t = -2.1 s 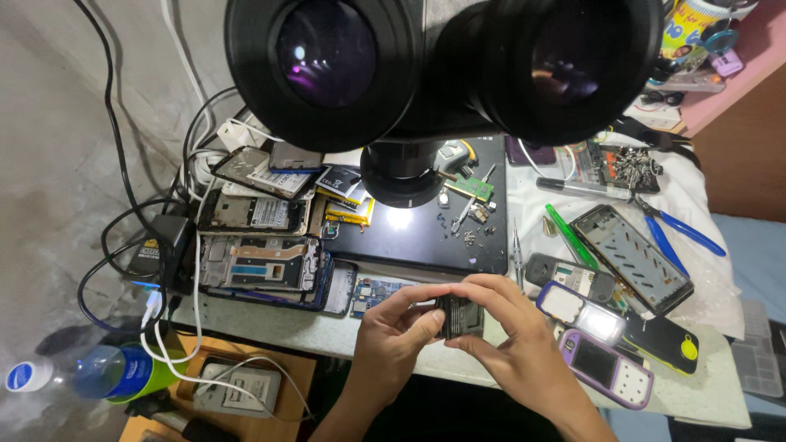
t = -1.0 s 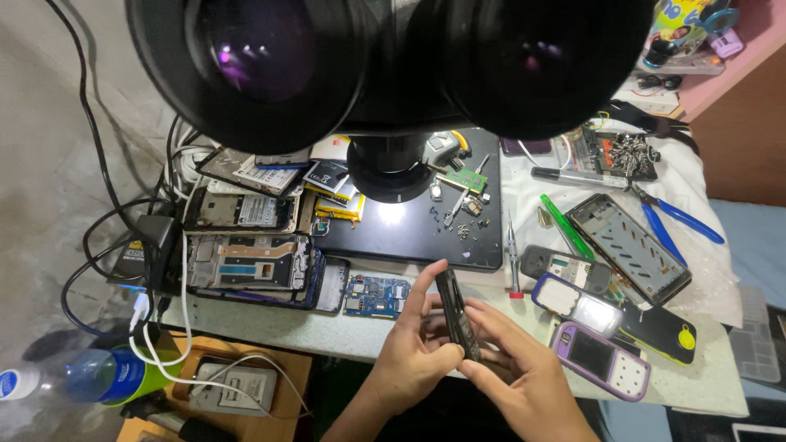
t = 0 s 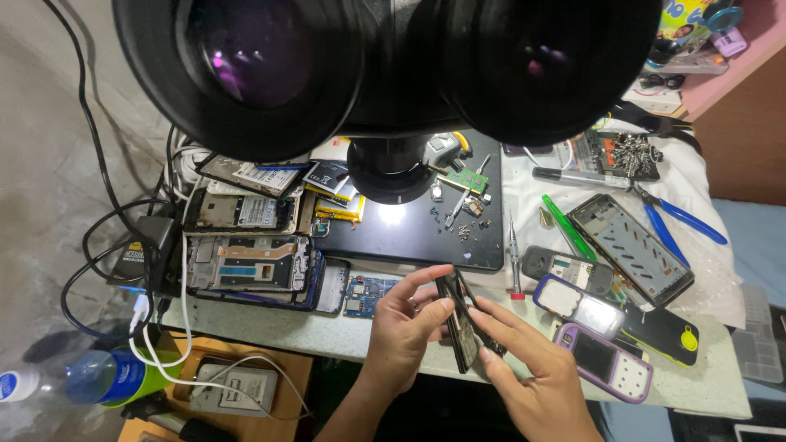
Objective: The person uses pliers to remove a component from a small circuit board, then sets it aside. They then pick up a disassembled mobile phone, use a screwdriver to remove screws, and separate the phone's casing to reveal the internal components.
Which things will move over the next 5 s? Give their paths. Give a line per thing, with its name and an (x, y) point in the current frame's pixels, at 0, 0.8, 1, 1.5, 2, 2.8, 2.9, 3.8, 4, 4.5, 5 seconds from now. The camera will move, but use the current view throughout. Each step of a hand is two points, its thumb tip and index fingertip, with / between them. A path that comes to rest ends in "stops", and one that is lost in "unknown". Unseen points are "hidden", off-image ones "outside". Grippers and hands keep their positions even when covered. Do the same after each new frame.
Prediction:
phone circuit board with screen and keypad: (459, 324) (460, 330) (448, 333) (458, 321) (455, 319) (420, 311) (426, 315) (465, 330) (466, 326) (462, 345) (432, 335)
black phone rear housing: (453, 325) (455, 332) (443, 333) (455, 323) (450, 321) (418, 314) (423, 316) (462, 331) (463, 327) (459, 347) (431, 338)
black phone front cover: (473, 314) (471, 321) (463, 317) (476, 315) (501, 297) (463, 326) (457, 326) (467, 341) stops
left hand: (448, 304)/(448, 271) (446, 309)/(450, 289) (431, 298)/(444, 294) (443, 293)/(451, 264) (444, 295)/(448, 265) (389, 270)/(426, 252) (395, 273)/(433, 256) (458, 315)/(481, 292) (467, 321)/(486, 295) (462, 316)/(482, 293) (419, 286)/(448, 275)
right hand: (488, 357)/(477, 314) (467, 346)/(470, 313) (464, 343)/(462, 314) (479, 328)/(477, 298) (517, 305)/(505, 284) (455, 325)/(461, 301) (452, 326)/(457, 300) (495, 311)/(495, 305) (497, 308)/(495, 308) (490, 313)/(495, 308) (478, 335)/(484, 318)

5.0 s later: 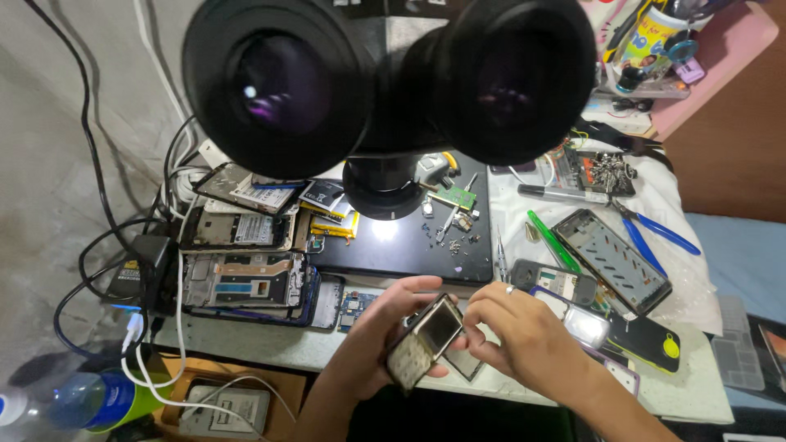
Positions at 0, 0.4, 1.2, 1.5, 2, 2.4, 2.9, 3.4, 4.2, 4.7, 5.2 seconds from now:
phone circuit board with screen and keypad: (425, 341) (410, 301) (432, 317) (444, 312) (450, 336) (440, 332) (429, 330) (426, 335) (429, 336) (423, 333) (420, 328)
black phone rear housing: (424, 344) (405, 301) (430, 317) (442, 315) (448, 339) (437, 334) (427, 333) (424, 336) (426, 337) (422, 334) (418, 330)
left hand: (411, 294)/(439, 282) (429, 321)/(426, 274) (406, 294)/(455, 309) (459, 334)/(468, 319) (446, 330)/(451, 315) (439, 331)/(452, 297) (418, 305)/(440, 283) (414, 303)/(440, 287) (420, 303)/(449, 293) (410, 298)/(440, 285) (407, 296)/(430, 275)
right hand: (469, 340)/(474, 323) (457, 356)/(462, 342) (441, 312)/(452, 304) (458, 290)/(465, 281) (467, 302)/(468, 292) (468, 309)/(472, 303) (464, 319)/(468, 303) (459, 317)/(462, 303) (465, 326)/(462, 309) (586, 266)/(581, 258) (534, 264)/(540, 253)

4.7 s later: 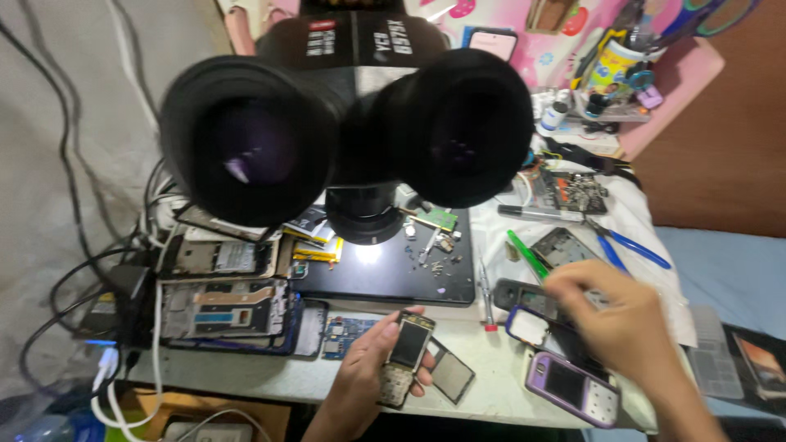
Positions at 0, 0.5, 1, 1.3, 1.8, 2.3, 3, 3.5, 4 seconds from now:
phone circuit board with screen and keypad: (405, 359) (402, 354) (401, 354) (415, 363) (418, 367) (420, 365) stops
black phone rear housing: (404, 360) (401, 355) (400, 355) (413, 364) (416, 368) (419, 367) stops
silver screwdriver with red cap: (486, 293) (486, 293) (504, 287) (462, 327) (459, 347) (456, 346) (459, 345) (461, 346) (465, 344)
left hand: (391, 324)/(421, 310) (389, 322)/(411, 300) (387, 321)/(413, 301) (398, 329)/(425, 306) (404, 333)/(429, 311) (409, 337)/(429, 311) (409, 336)/(430, 311) (411, 337)/(431, 312) (415, 343)/(433, 314)
right hand: (558, 287)/(553, 279) (510, 286)/(516, 274) (498, 293)/(511, 271) (506, 349)/(501, 322) (482, 363)/(483, 344) (478, 367)/(476, 346) (477, 359)/(480, 343) (477, 359)/(483, 343) (478, 361)/(480, 332)

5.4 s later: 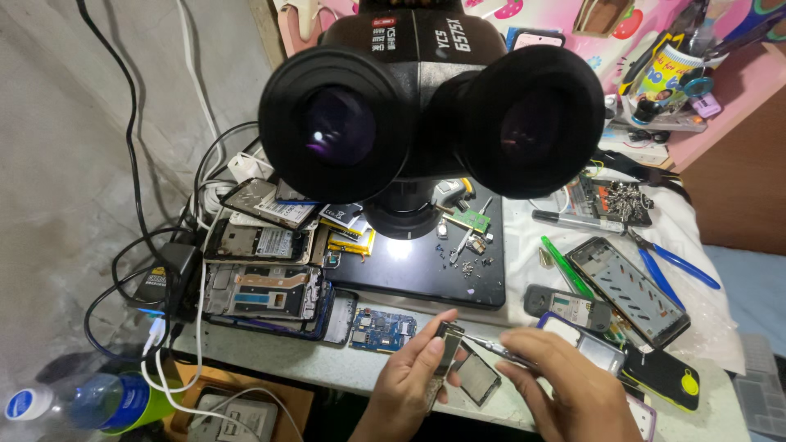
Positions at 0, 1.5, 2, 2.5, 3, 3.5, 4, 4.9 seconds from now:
phone circuit board with screen and keypad: (443, 362) (426, 351) (426, 354) (409, 349) (407, 348) (406, 347) (410, 346) (428, 360)
black phone rear housing: (442, 363) (424, 352) (423, 355) (407, 350) (405, 349) (404, 348) (408, 347) (425, 361)
silver screwdriver with red cap: (506, 354) (494, 332) stops
left hand: (437, 341)/(453, 316) (424, 324)/(438, 301) (419, 324)/(435, 304) (397, 318)/(412, 295) (395, 317)/(410, 295) (395, 316)/(411, 295) (399, 316)/(418, 296) (413, 328)/(440, 313)
right hand: (512, 371)/(509, 342) (499, 361)/(495, 342) (460, 327)/(463, 323) (458, 346)/(461, 340) (459, 367)/(453, 346) (447, 349)/(450, 345) (477, 371)/(477, 358) (474, 359)/(477, 335)

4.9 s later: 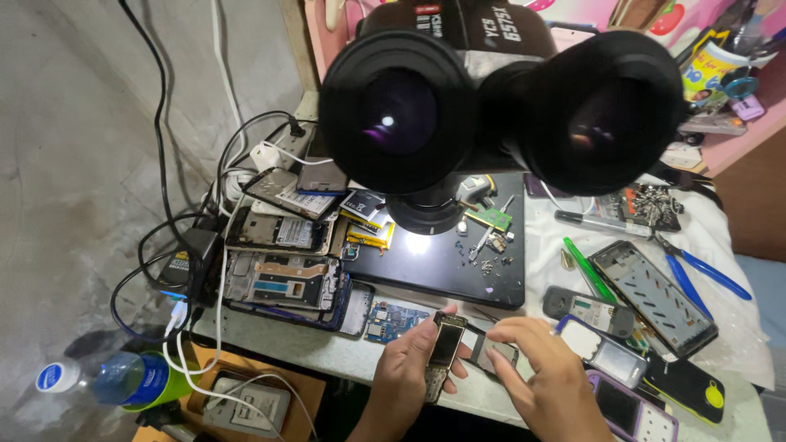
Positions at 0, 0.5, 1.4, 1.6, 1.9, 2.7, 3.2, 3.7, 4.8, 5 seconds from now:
phone circuit board with screen and keypad: (442, 356) (462, 347) (454, 344) (457, 340) (466, 331) (480, 339) (472, 338) (498, 340) (505, 345) (503, 348)
black phone rear housing: (440, 357) (460, 348) (451, 345) (454, 341) (462, 332) (470, 335) (455, 337) (443, 335) (403, 312) (406, 314)
left hand: (429, 323)/(456, 309) (455, 336)/(471, 314) (433, 307)/(467, 294) (433, 307)/(463, 290) (436, 302)/(463, 278) (452, 332)/(476, 299) (434, 316)/(454, 283) (415, 309)/(440, 289) (408, 319)/(390, 290) (410, 321)/(391, 294)
right hand: (490, 358)/(494, 334) (477, 334)/(481, 332) (507, 356)/(503, 338) (508, 356)/(508, 342) (473, 384)/(489, 345) (467, 380)/(493, 357) (475, 383)/(491, 354) (521, 368)/(498, 343) (528, 365)/(504, 347) (529, 365)/(503, 349)

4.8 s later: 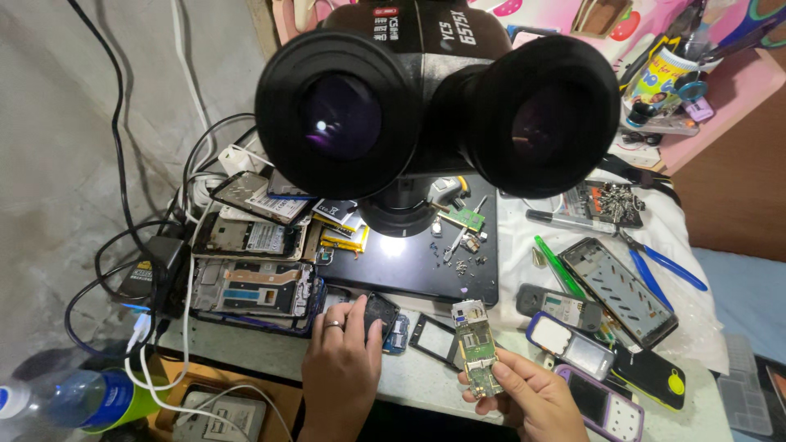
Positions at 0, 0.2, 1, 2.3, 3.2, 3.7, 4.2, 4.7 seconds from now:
phone circuit board with screen and keypad: (478, 347) (476, 351) (465, 362) (473, 367) (482, 359) stops
black phone rear housing: (375, 319) (378, 321) (367, 336) stops
left hand: (380, 326)/(362, 297) (382, 328)/(362, 301) (446, 339)/(439, 308) (460, 351)/(453, 311) (458, 354)/(464, 318) (458, 355)/(460, 318) (452, 353)/(459, 319) (452, 367)/(457, 319)
right hand: (500, 366)/(477, 349) (501, 367)/(476, 351) (496, 366)/(464, 361) (483, 380)/(470, 343) (473, 380)/(492, 333) (469, 377)/(490, 333) (465, 376)/(489, 336) (472, 386)/(476, 340)

